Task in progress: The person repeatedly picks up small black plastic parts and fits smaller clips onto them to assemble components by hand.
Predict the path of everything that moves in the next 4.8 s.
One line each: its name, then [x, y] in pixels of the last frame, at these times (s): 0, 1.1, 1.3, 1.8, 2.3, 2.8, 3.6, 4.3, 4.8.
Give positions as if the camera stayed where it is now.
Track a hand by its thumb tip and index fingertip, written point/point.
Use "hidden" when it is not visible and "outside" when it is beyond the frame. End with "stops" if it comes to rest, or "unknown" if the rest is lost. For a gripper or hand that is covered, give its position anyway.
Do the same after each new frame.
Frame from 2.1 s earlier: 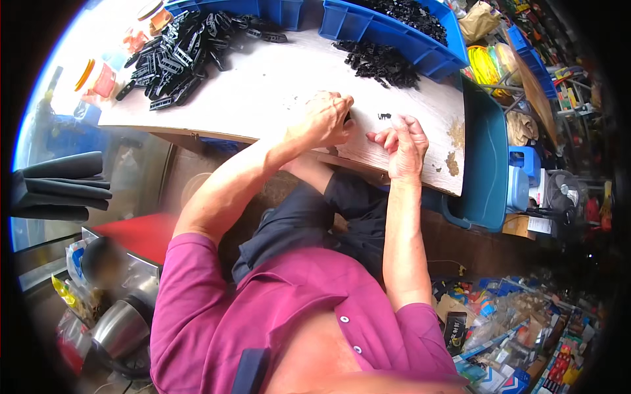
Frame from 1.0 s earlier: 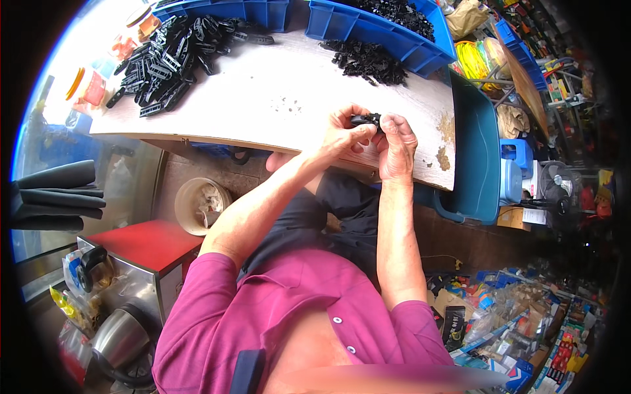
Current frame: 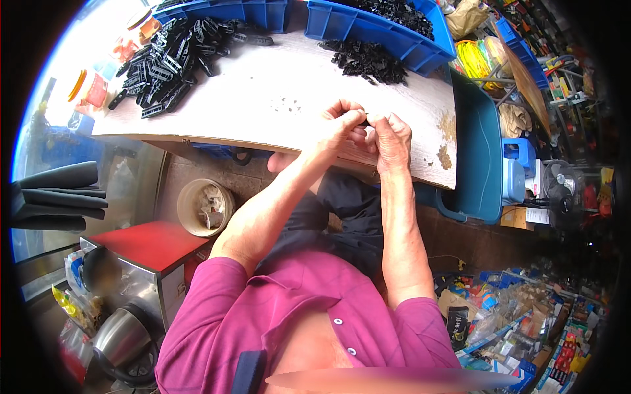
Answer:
long black plastic housing: hidden hidden hidden [179, 97] [203, 90] [227, 92] [272, 100] stops
small black clip with spring: hidden [374, 105] [377, 110] [370, 114] [367, 116] [366, 115] [366, 114] [356, 121] [354, 120]
left hand: [361, 113]/[362, 112] [368, 100]/[365, 105] [373, 106]/[372, 110] [362, 112]/[362, 113] [200, 98]/[197, 85] [264, 86]/[272, 72] [266, 106]/[252, 88] [350, 115]/[354, 117] [345, 116]/[347, 111]
right hand: [373, 113]/[370, 121] [384, 108]/[383, 110] [381, 105]/[382, 107] [374, 111]/[373, 111] [375, 112]/[376, 115] unknown

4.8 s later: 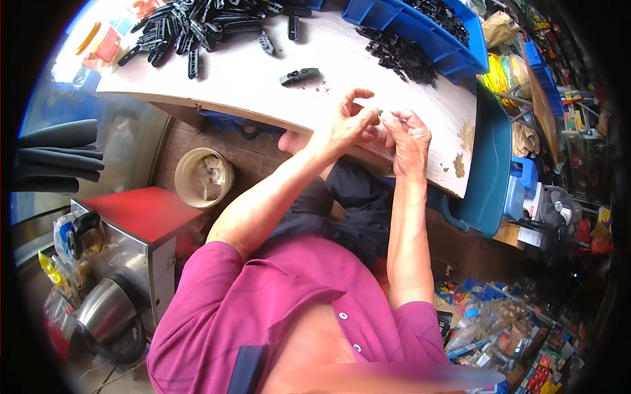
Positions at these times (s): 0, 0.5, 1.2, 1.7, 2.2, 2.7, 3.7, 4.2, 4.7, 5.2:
long black plastic housing: [300, 76] [311, 80] [385, 116] [393, 121] [392, 120] [410, 116] hidden hidden hidden hidden
long black plastic housing: [266, 41] [266, 41] [266, 41] [266, 41] [266, 41] [266, 41] [266, 41] [294, 44] [322, 49] [326, 58]
small black clip with spring: [381, 112] [385, 110] [398, 113] hidden hidden hidden hidden hidden hidden hidden
small black clip with spring: hidden hidden hidden hidden hidden hidden [383, 95] [386, 106] [390, 109] [392, 109]
left hand: [375, 106]/[375, 102] [316, 100]/[315, 86] [396, 128]/[394, 114] [395, 113]/[393, 112] [388, 111]/[389, 111] [374, 49]/[371, 40] [374, 93]/[374, 93] [276, 49]/[272, 38] [320, 52]/[318, 36] [321, 56]/[311, 54]
right hand: [384, 116]/[387, 112] [395, 116]/[397, 111] [408, 117]/[408, 113] [402, 115]/[402, 115] [400, 110]/[394, 120] [428, 117]/[420, 127] [389, 102]/[388, 101] [398, 108]/[397, 105] [402, 109]/[401, 106] [404, 111]/[404, 109]

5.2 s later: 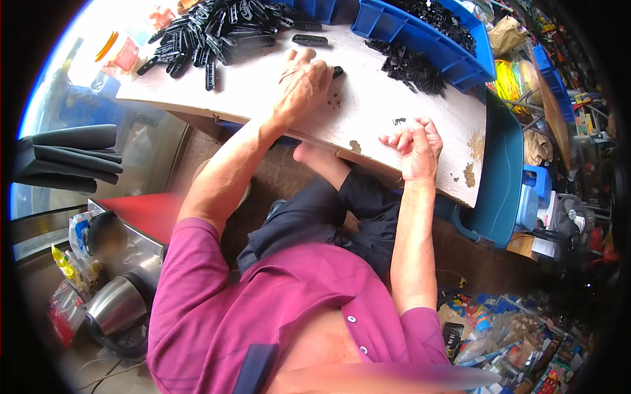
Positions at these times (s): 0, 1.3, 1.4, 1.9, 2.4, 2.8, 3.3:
long black plastic housing: [335, 72] [330, 74] [335, 77] [350, 88] [390, 122] [389, 119] [398, 124]
left hand: [330, 70]/[321, 68] [313, 76]/[336, 61] [321, 81]/[337, 64] [349, 98]/[349, 85] [401, 132]/[400, 120] [404, 129]/[401, 120] [394, 114]/[394, 118]

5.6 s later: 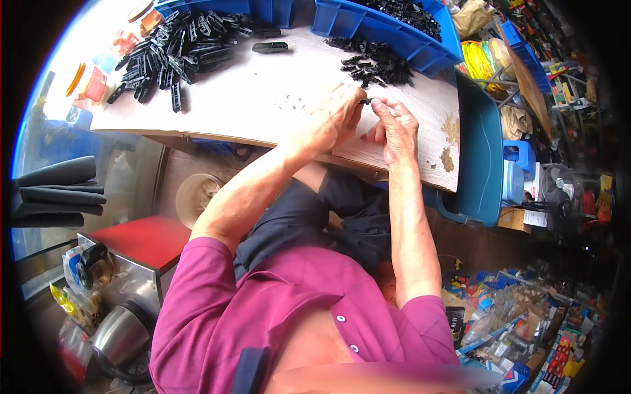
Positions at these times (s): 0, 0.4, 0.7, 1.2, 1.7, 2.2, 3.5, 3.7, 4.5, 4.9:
long black plastic housing: [270, 47] [270, 47] [279, 46] [278, 60] [292, 75] [317, 92] [367, 120] [365, 117] [371, 120] [404, 116]
small black clip with spring: [367, 100] [366, 111] [368, 109] [369, 109] [371, 107] [372, 107] [378, 115] [374, 113] hidden hidden
left hand: [360, 106]/[362, 99] [351, 108]/[350, 95] [269, 53]/[272, 44] [279, 66]/[272, 55] [296, 81]/[292, 72] [321, 99]/[316, 89] [379, 126]/[377, 116] [378, 123]/[375, 115] [366, 110]/[367, 110] [346, 67]/[345, 59]
right hand: [375, 104]/[376, 102] [376, 110]/[376, 112] [380, 108]/[378, 112] [381, 109]/[379, 110] [382, 108]/[381, 111] [383, 109]/[383, 111] [386, 117]/[386, 117] [383, 115]/[383, 114] [378, 108]/[372, 118] [420, 115]/[412, 131]

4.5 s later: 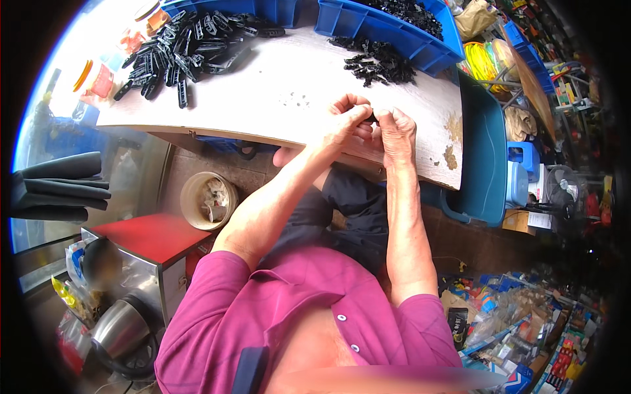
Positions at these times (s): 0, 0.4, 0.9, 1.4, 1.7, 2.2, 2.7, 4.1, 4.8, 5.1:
long black plastic housing: [373, 116] [406, 113] hidden hidden hidden hidden hidden hidden hidden hidden
long black plastic housing: [182, 94] [182, 94] [182, 94] [182, 94] [182, 94] [187, 87] [223, 83] [247, 87] [337, 114] [335, 114]
small black clip with spring: hidden hidden [356, 74] [366, 97] [373, 113] [368, 115] [368, 114] [336, 118] [351, 111] [348, 111]
left hand: [368, 107]/[369, 107] [349, 66]/[348, 58] [349, 74]/[350, 74] [376, 109]/[375, 113] [368, 110]/[368, 114] [191, 94]/[185, 83] [222, 90]/[219, 80] [309, 113]/[299, 103] [342, 120]/[344, 107] [345, 120]/[346, 110]
right hand: [380, 105]/[374, 115] [422, 113]/[414, 129] [422, 109]/[418, 111] [385, 108]/[385, 114] [379, 110]/[378, 112] [379, 111]/[379, 118] [379, 111]/[378, 118] [345, 120]/[346, 117] [361, 110]/[360, 110] [355, 112]/[357, 111]

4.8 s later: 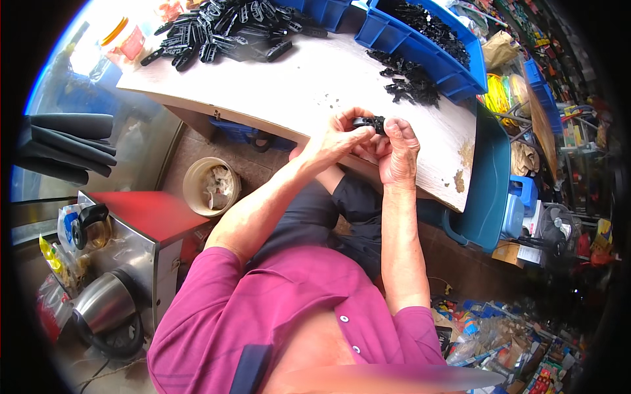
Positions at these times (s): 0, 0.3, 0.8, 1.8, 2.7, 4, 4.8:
long black plastic housing: [368, 122] [366, 122] [374, 122] [417, 124] hidden hidden hidden
long black plastic housing: hidden hidden hidden [217, 47] [324, 85] [324, 85] [342, 99]
left hand: [372, 129]/[373, 117] [374, 130]/[375, 120] [370, 116]/[370, 117] [227, 41]/[225, 31] [296, 77]/[293, 70] [379, 111]/[378, 114] [336, 109]/[334, 96]
right hand: [389, 123]/[388, 122] [383, 124]/[384, 123] [385, 117]/[382, 124] [431, 128]/[420, 136] [395, 98]/[402, 105] [388, 120]/[390, 113] [392, 118]/[393, 115]

